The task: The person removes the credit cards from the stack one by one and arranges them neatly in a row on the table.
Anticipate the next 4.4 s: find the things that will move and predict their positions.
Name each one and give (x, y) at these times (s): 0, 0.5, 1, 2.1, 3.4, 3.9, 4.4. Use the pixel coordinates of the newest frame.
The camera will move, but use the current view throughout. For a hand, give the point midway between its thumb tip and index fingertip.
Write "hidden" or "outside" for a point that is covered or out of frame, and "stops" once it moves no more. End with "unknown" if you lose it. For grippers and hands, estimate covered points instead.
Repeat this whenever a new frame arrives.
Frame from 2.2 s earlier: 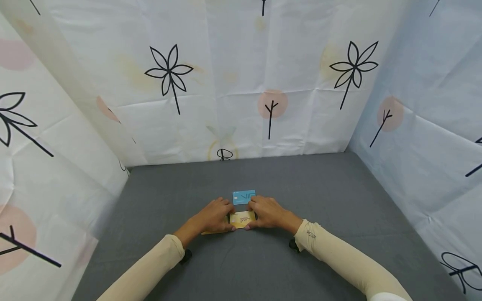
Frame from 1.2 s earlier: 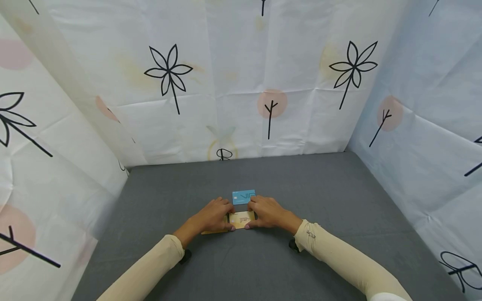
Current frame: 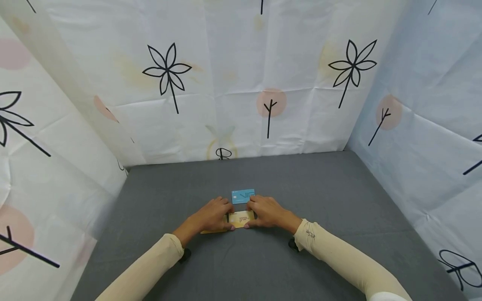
left hand: (233, 223) (235, 214) (234, 202) (236, 197) stops
right hand: (246, 221) (246, 211) (248, 202) (246, 197) stops

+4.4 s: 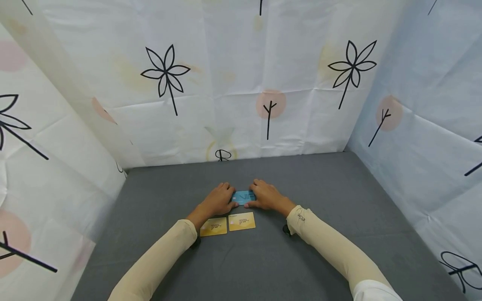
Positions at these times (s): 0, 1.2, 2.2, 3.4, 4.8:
blue credit card: (244, 197) (244, 197) (246, 197) (254, 201) (261, 206)
left hand: (236, 199) (236, 199) (239, 200) (245, 204) (252, 209)
right hand: (246, 200) (246, 199) (249, 200) (256, 203) (264, 209)

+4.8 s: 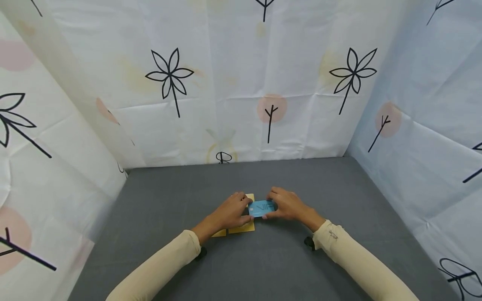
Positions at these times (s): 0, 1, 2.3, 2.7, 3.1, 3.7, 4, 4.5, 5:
blue credit card: (261, 208) (264, 212) (269, 216) (270, 217) stops
left hand: (252, 212) (255, 215) (260, 219) stops
right hand: (264, 211) (267, 215) (272, 219) (273, 220) stops

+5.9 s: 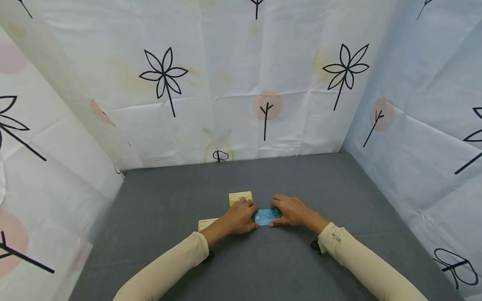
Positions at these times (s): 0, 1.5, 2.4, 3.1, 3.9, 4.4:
left hand: (258, 220) (258, 219) (258, 219) (256, 215) (243, 204) (234, 200)
right hand: (270, 220) (269, 219) (269, 218) (267, 214) (258, 202) (250, 199)

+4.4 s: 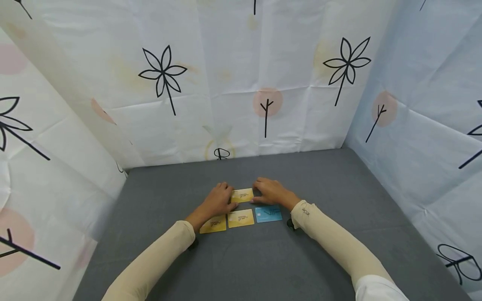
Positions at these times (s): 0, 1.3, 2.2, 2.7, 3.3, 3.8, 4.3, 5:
gold credit card: (242, 196) (241, 195) (241, 194) (241, 193) (242, 192) (244, 191) (248, 193) (253, 194)
left hand: (235, 197) (234, 197) (234, 197) (234, 196) (235, 195) (236, 195) (241, 196) (245, 197)

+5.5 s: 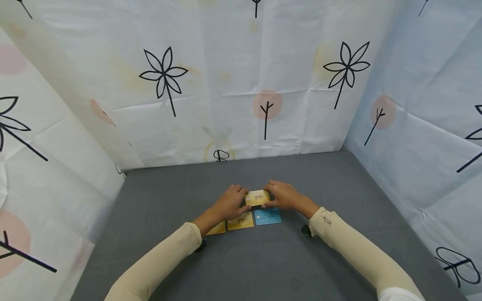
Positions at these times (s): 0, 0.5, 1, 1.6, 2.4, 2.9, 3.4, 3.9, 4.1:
gold credit card: (258, 197) (261, 199) (265, 202) (270, 205) (274, 207) (278, 208) (281, 209) (285, 209) (286, 210)
left hand: (249, 201) (253, 203) (257, 205) (261, 207) (265, 210) (268, 212) (272, 212) (275, 213) (276, 214)
right hand: (261, 200) (265, 202) (269, 204) (274, 208) (279, 209) (282, 211) (285, 212) (289, 212) (290, 212)

